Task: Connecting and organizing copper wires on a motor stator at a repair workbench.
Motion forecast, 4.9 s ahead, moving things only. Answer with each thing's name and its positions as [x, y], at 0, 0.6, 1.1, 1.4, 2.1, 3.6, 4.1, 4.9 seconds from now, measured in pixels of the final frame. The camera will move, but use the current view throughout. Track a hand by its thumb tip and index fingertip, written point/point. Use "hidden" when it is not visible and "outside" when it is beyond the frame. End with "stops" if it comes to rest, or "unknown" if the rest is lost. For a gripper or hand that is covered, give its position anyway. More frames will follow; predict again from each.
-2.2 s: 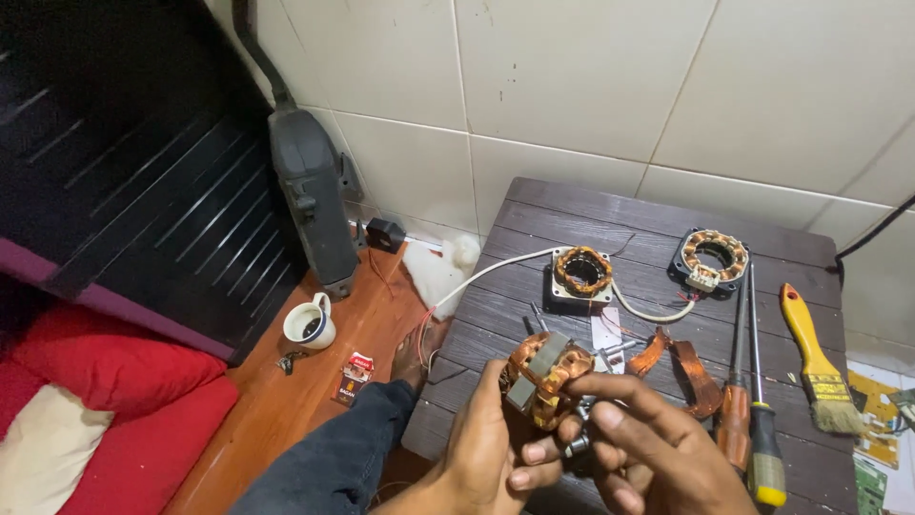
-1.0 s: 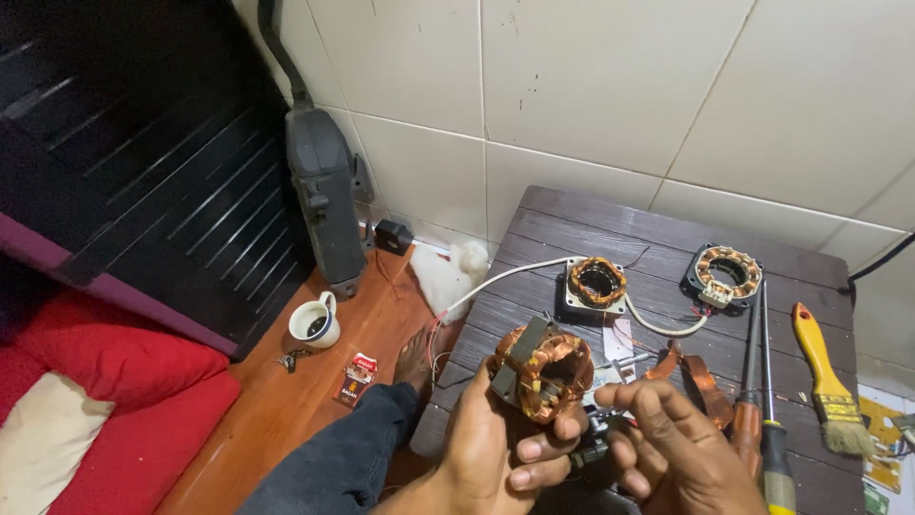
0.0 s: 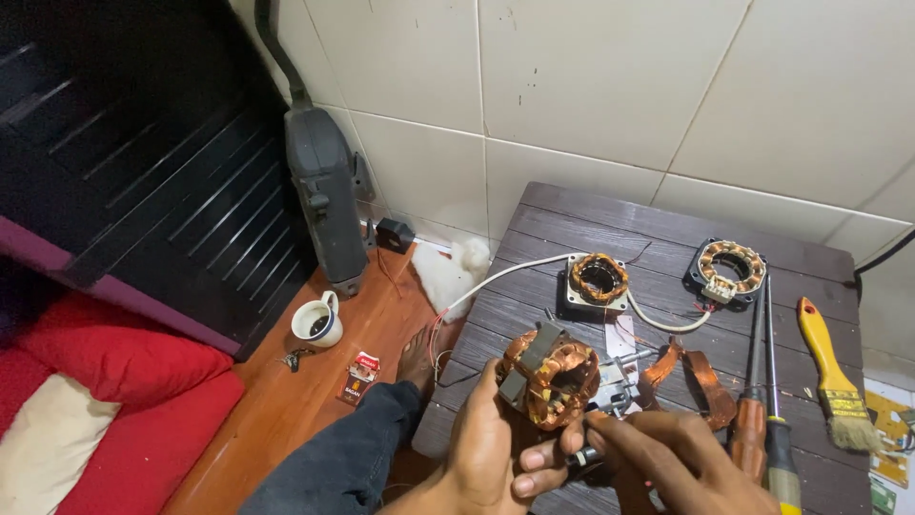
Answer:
gray motor stator with copper windings: [549, 376] [552, 374] [551, 373] [553, 377] [553, 381] [569, 384] [560, 382] [549, 374]
left hand: [509, 345]/[587, 400] [503, 355]/[572, 403] [505, 355]/[572, 403] [514, 351]/[569, 402] [518, 356]/[570, 401] [526, 358]/[567, 416] [522, 359]/[568, 410] [515, 352]/[562, 408]
right hand: [612, 437]/[598, 409] [604, 429]/[579, 406] [583, 421]/[586, 425] [583, 406]/[582, 420] [584, 421]/[587, 401] [591, 429]/[584, 409] [582, 420]/[580, 412] [591, 426]/[579, 413]

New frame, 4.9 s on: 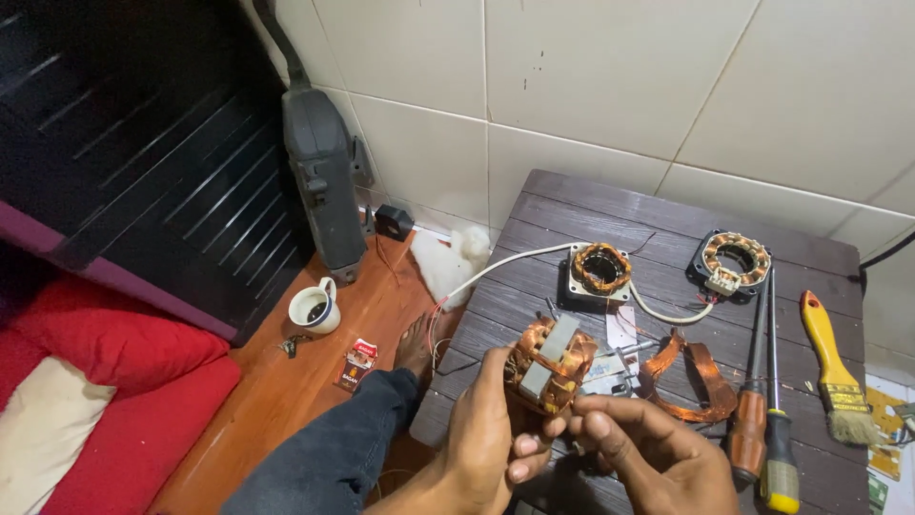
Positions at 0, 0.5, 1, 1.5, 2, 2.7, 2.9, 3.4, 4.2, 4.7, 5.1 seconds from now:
gray motor stator with copper windings: [550, 365] [559, 373] [558, 374] [555, 376] [556, 375] [554, 372] [553, 372] [574, 390] [563, 388] stops
left hand: [516, 342]/[563, 399] [524, 350]/[572, 403] [522, 348]/[569, 398] [518, 352]/[563, 398] [520, 354]/[567, 401] [514, 351]/[562, 398] [510, 351]/[552, 385] [533, 357]/[563, 400] [527, 362]/[564, 410] [526, 364]/[559, 409] [515, 353]/[557, 423]
right hand: [591, 417]/[579, 404] [587, 410]/[584, 404] [582, 410]/[578, 415] [580, 423]/[566, 410] [578, 429]/[574, 413] [585, 426]/[576, 385] [587, 430]/[574, 390] [635, 439]/[588, 429] [583, 445]/[604, 452] [624, 407]/[624, 414] [630, 393]/[622, 396]

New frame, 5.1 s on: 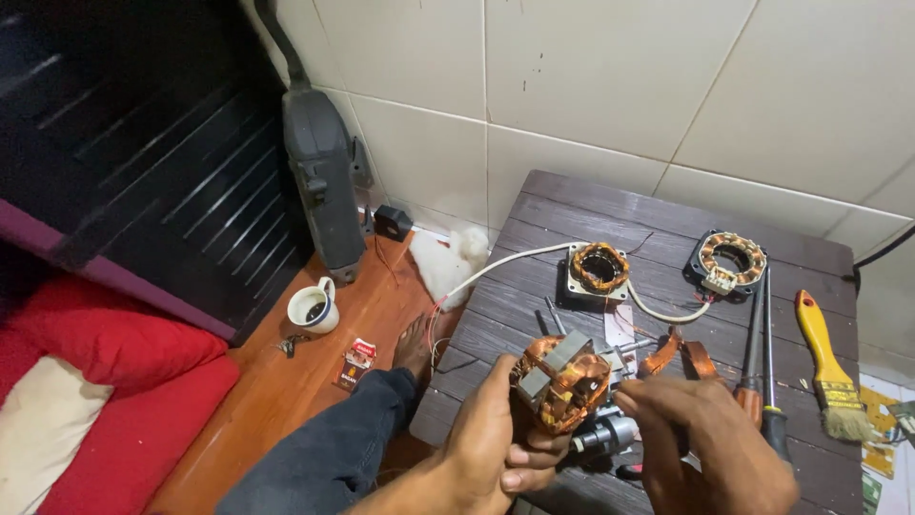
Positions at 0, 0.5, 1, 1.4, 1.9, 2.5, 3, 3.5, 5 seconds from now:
left hand: [516, 350]/[558, 418] [530, 360]/[574, 413] [531, 364]/[560, 416] [527, 359]/[563, 413] [532, 362]/[567, 410] [533, 364]/[559, 412] [532, 363]/[565, 400] [531, 364]/[567, 409] [531, 361]/[561, 401]
right hand: [630, 388]/[623, 391] [604, 392]/[623, 395] [595, 405]/[593, 405] [597, 402]/[610, 398] [612, 392]/[615, 391] [594, 409]/[591, 406] [611, 389]/[616, 382] [596, 398]/[602, 400] [577, 442]/[574, 416]

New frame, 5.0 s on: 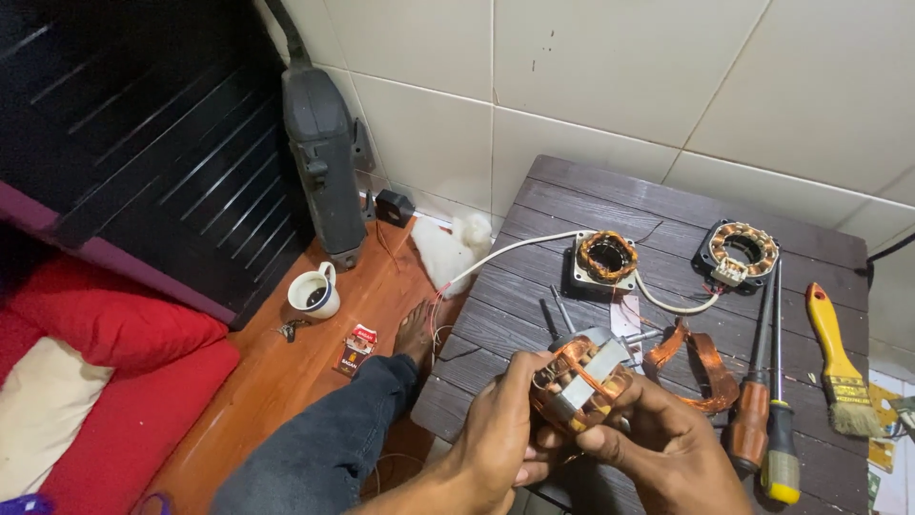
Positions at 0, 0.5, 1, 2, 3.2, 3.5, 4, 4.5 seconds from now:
gray motor stator with copper windings: [579, 383] [586, 382] [565, 367] [563, 366] [557, 366] [575, 371] [560, 362] [563, 362]
left hand: [541, 350]/[570, 391] [546, 352]/[566, 388] [527, 341]/[568, 376] [515, 340]/[568, 397] [519, 347]/[551, 385] [531, 345]/[562, 390] [522, 345]/[556, 390] [524, 347]/[555, 385]
right hand: [585, 434]/[583, 407] [598, 414]/[583, 390] [600, 406]/[592, 396] [600, 383]/[607, 381] [587, 430]/[570, 379] [591, 428]/[568, 387] [607, 423]/[599, 391] [613, 422]/[584, 374]

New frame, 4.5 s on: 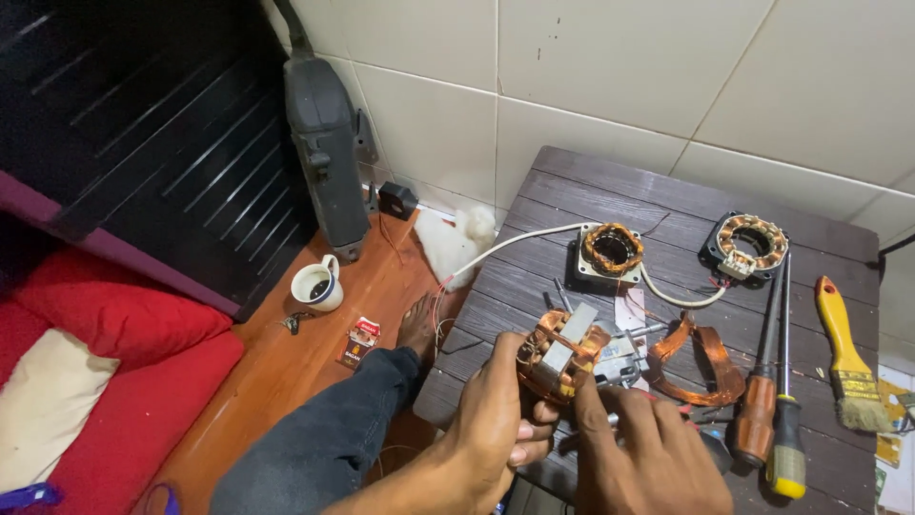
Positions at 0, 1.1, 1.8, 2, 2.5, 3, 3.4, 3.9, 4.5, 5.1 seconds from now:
gray motor stator with copper windings: [562, 353] [572, 360] [569, 361] [574, 362] [560, 355] [557, 358] [556, 357] [551, 357] [576, 361] [707, 363]
left hand: [522, 338]/[554, 376] [529, 340]/[563, 391] [534, 345]/[573, 390] [539, 347]/[574, 391] [522, 339]/[560, 388] [523, 341]/[553, 385] [524, 345]/[550, 387] [508, 327]/[552, 384] [534, 337]/[567, 395] [651, 331]/[655, 365]
right hand: [612, 413]/[582, 365] [586, 415]/[576, 395] [622, 387]/[614, 386] [630, 381]/[618, 386] [609, 385]/[606, 382] [599, 395]/[599, 375] [601, 401]/[593, 375] [592, 417]/[572, 377] [628, 401]/[632, 313] [710, 410]/[673, 301]

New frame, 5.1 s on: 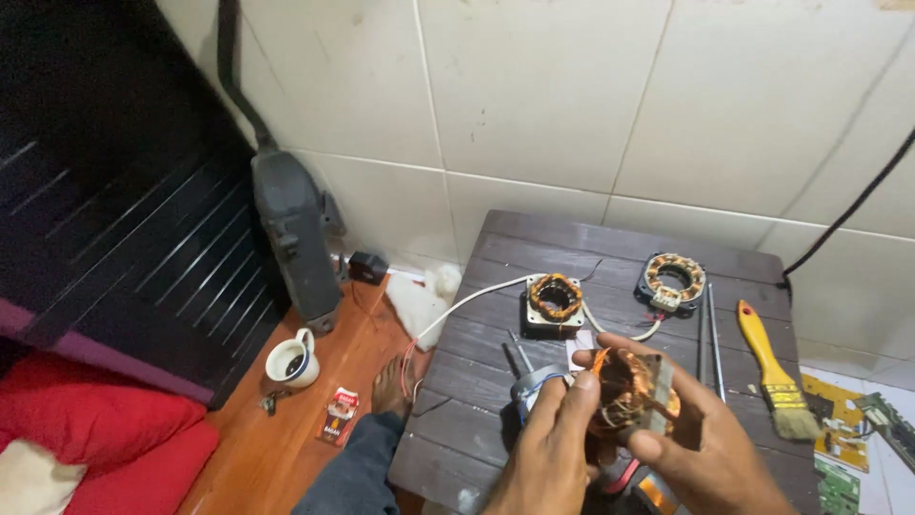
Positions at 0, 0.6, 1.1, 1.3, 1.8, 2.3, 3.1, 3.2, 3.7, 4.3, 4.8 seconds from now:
gray motor stator with copper windings: [632, 395] [658, 376] [669, 371] [678, 367] [648, 367] [640, 387] [692, 379] [696, 379] [697, 380] [703, 387] [694, 420]
left hand: [580, 373]/[595, 403] [597, 393]/[610, 401] [636, 399]/[638, 405] [653, 400]/[649, 393] [644, 394]/[634, 398] [642, 381]/[639, 388] [645, 395]/[631, 401] [649, 392]/[633, 398] [654, 388]/[637, 399] [665, 394]/[653, 391] [676, 407]/[675, 387]
right hand: [633, 437]/[603, 342] [652, 417]/[641, 319] [705, 341]/[664, 349] [731, 332]/[650, 347] [694, 340]/[637, 354] [664, 362]/[624, 356] [713, 345]/[684, 348] [716, 342]/[689, 349] [733, 334]/[687, 345] [735, 336]/[681, 348] [704, 377]/[683, 366]

